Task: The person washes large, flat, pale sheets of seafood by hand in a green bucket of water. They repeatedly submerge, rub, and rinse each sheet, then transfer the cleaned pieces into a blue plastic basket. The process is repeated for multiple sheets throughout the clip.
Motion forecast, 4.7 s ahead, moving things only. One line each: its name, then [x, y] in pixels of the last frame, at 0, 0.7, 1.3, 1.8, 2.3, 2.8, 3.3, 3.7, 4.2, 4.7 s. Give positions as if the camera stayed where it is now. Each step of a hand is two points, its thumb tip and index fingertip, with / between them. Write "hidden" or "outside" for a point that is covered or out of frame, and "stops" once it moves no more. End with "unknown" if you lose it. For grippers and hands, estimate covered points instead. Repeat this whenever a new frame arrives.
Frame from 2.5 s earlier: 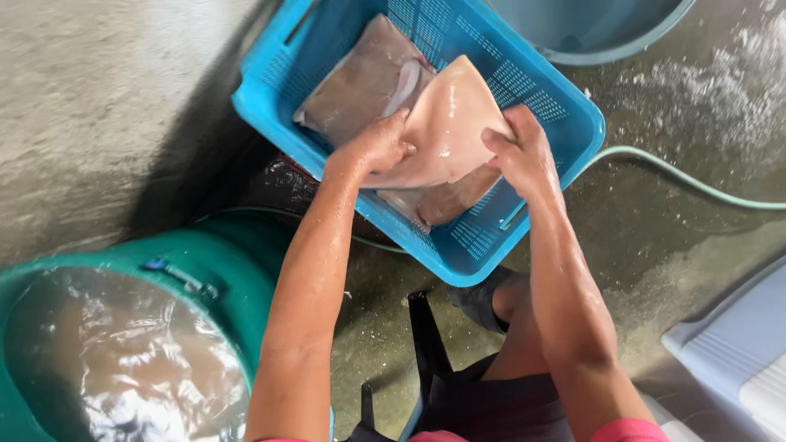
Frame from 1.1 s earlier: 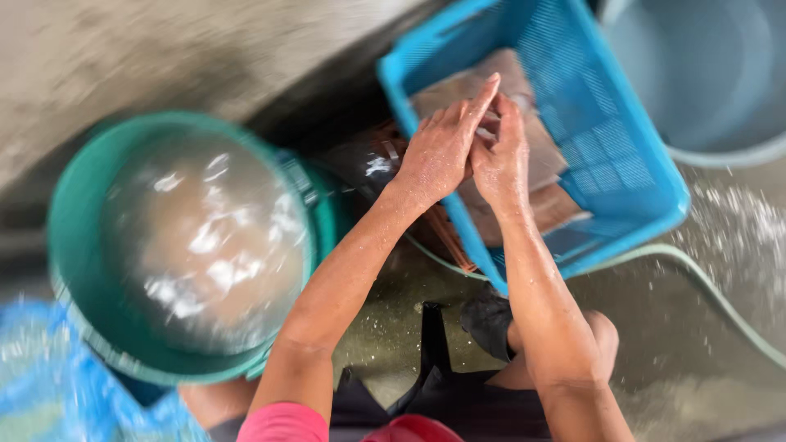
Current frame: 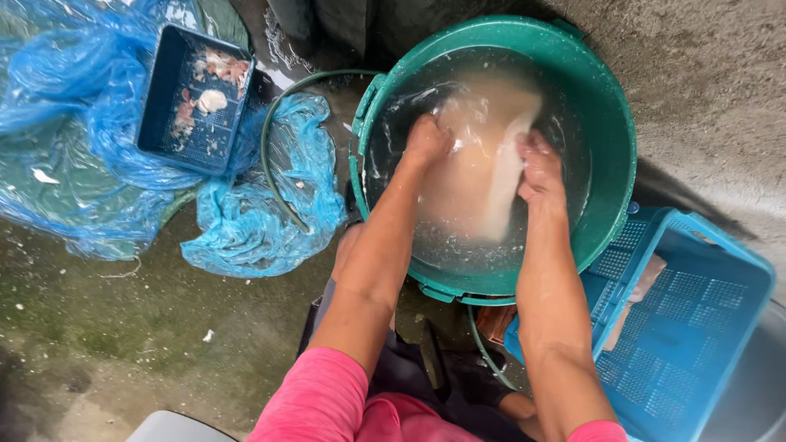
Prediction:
yellowish tan seafood sheet: [481, 160] [466, 163] [510, 147] [507, 143] [507, 145] [503, 180] [494, 169] [468, 145] [488, 146] [474, 180]
left hand: [449, 122]/[448, 115] [459, 116]/[458, 119] [507, 161]/[508, 153] [455, 121]/[463, 127] [456, 125]/[464, 148] [482, 125]/[497, 147] [480, 162]/[481, 147] [480, 127]/[471, 112] [487, 121]/[479, 119] [458, 147]/[448, 133]
right hand: [517, 143]/[519, 133] [475, 165]/[480, 140] [556, 128]/[538, 109] [447, 165]/[457, 130] [444, 163]/[437, 140] [514, 128]/[501, 118] [546, 136]/[575, 124] [472, 137]/[472, 124] [539, 116]/[529, 105] [506, 141]/[511, 136]

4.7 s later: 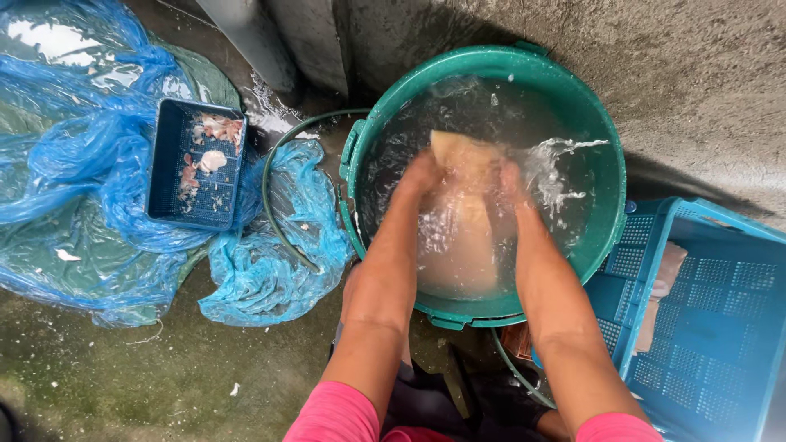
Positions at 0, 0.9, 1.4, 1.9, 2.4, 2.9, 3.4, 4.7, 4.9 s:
yellowish tan seafood sheet: [464, 196] [579, 150] [487, 196] [526, 179] outside outside [700, 343] [759, 379] outside
left hand: [445, 167]/[434, 155] [514, 179]/[512, 158] [453, 212]/[449, 195] [479, 195]/[472, 177] [630, 214]/[627, 188] [670, 279]/[685, 257] [635, 306]/[628, 296] [663, 321]/[673, 307] [684, 315]/[696, 299]
right hand: [490, 155]/[495, 149] [641, 133]/[660, 104] [500, 164]/[502, 154] [565, 157]/[590, 148] outside outside outside outside outside

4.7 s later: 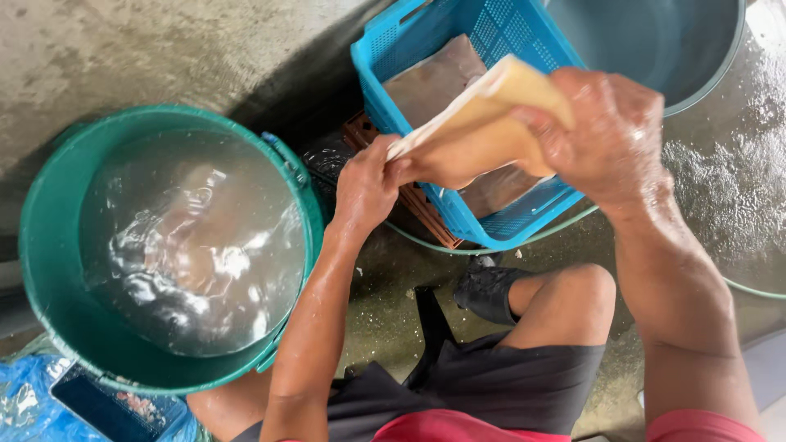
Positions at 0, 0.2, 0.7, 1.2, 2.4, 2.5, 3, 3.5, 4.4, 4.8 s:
yellowish tan seafood sheet: [485, 129] [534, 78] [460, 81] [445, 72] [409, 62] stops
peach seafood sheet with red streaks: hidden hidden hidden hidden [182, 237] [182, 237] [227, 209] [129, 209] [218, 187] [210, 193]
left hand: [404, 161]/[397, 142] [441, 114]/[435, 90] [421, 89]/[417, 82] [438, 98]/[433, 53] [204, 146]/[161, 94] [155, 209]/[125, 170] [228, 232]/[205, 220] [107, 250]/[132, 224] [216, 210]/[242, 213] [177, 226]/[183, 225]
right hand: [519, 116]/[555, 90] [593, 52]/[624, 29] [514, 29]/[533, 26] [452, 86]/[471, 55] [215, 136]/[198, 77] [175, 182]/[148, 125] [241, 202]/[226, 183] [148, 161]/[161, 152] [208, 205]/[199, 205] [247, 153]/[246, 147]

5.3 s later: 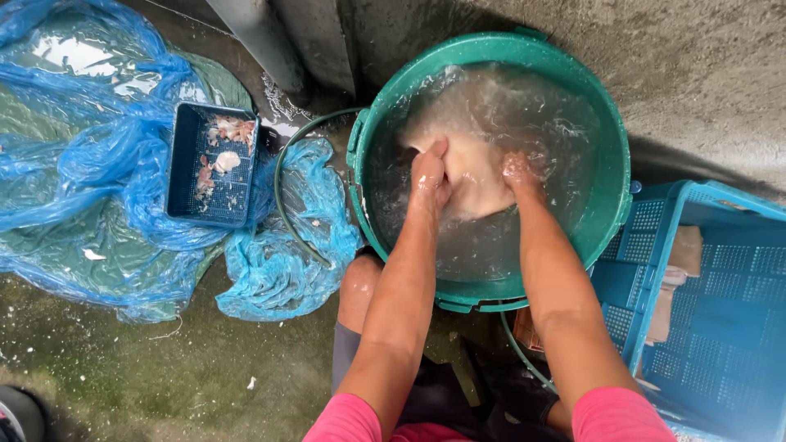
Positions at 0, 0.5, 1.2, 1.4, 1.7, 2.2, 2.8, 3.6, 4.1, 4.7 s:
peach seafood sheet with red streaks: [467, 160] [461, 167] [473, 152] [486, 154] [485, 164] [511, 168] [481, 152] [488, 143] [586, 120] outside
left hand: [442, 140]/[451, 138] [432, 143]/[430, 135] [443, 131]/[417, 128] [484, 159]/[448, 145] [506, 175]/[491, 150] [486, 155]/[476, 151] [452, 150]/[454, 160] [462, 148]/[477, 131] [526, 163]/[522, 135] [694, 255]/[684, 226]
right hand: [507, 158]/[509, 153] [494, 164]/[498, 160] [481, 188]/[475, 185] [480, 207]/[481, 201] [506, 183]/[503, 175] [541, 105]/[558, 88] [477, 181]/[487, 153] [498, 129]/[507, 95] [640, 128]/[673, 113] outside

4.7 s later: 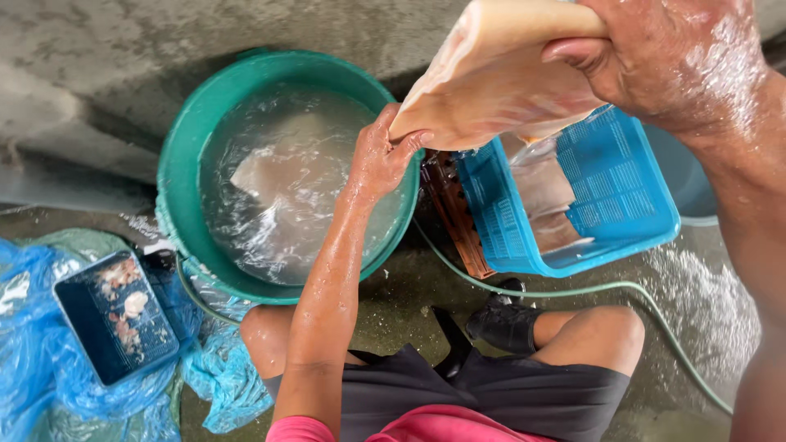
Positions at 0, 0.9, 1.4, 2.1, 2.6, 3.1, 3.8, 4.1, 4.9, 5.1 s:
peach seafood sheet with red streaks: [504, 80] [607, 152] [545, 176] [564, 168] stops
pale seafood sheet with red number stamp: hidden hidden hidden hidden [304, 186] [304, 186] [280, 176] [290, 164] [296, 183] [301, 167]
left hand: [431, 131]/[417, 113] [541, 166]/[533, 160] [501, 162]/[501, 155] [551, 152]/[565, 128] [489, 77]/[503, 15] [279, 178]/[239, 162] [226, 176]/[231, 172] [255, 179]/[281, 170] [272, 170]/[287, 177] [274, 175]/[272, 189]
right hand: [576, 60]/[601, 3] [634, 149]/[651, 149] [555, 170]/[572, 155] [566, 149]/[589, 129] [501, 64]/outside [314, 161]/[329, 98] [289, 127]/[300, 105] [292, 114]/[287, 102] [300, 194]/[294, 180] [311, 169]/[315, 166]

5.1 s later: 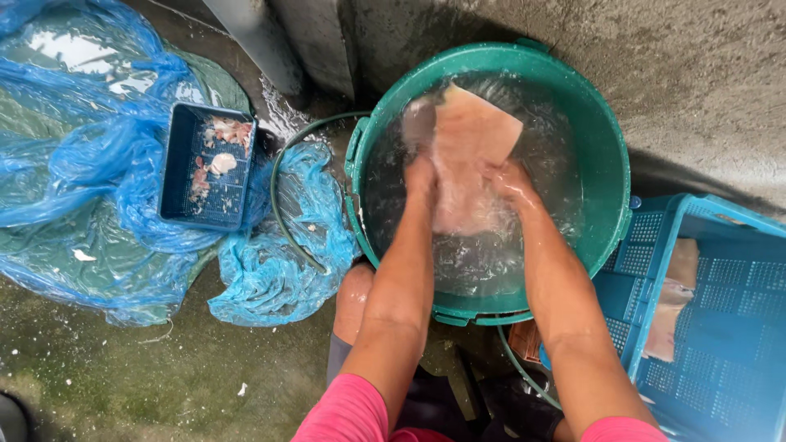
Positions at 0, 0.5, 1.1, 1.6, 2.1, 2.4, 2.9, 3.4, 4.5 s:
pale seafood sheet with red number stamp: [469, 157] [525, 134] [462, 143] [460, 158] [468, 154] [462, 157] [492, 179] [540, 155] [468, 175]
left hand: [438, 143]/[418, 149] [442, 152]/[409, 145] [458, 172]/[454, 164] [441, 160]/[429, 161] [437, 170]/[421, 158] [443, 139]/[440, 119] [499, 173]/[483, 148] [502, 177]/[493, 157] [452, 166]/[451, 155]
right hand: [475, 165]/[476, 164] [548, 131]/[551, 112] [458, 160]/[459, 143] [473, 165]/[479, 153] [485, 172]/[499, 153] [451, 185]/[462, 140] [503, 188]/[486, 167] [598, 98]/[602, 113] [464, 171]/[479, 133]

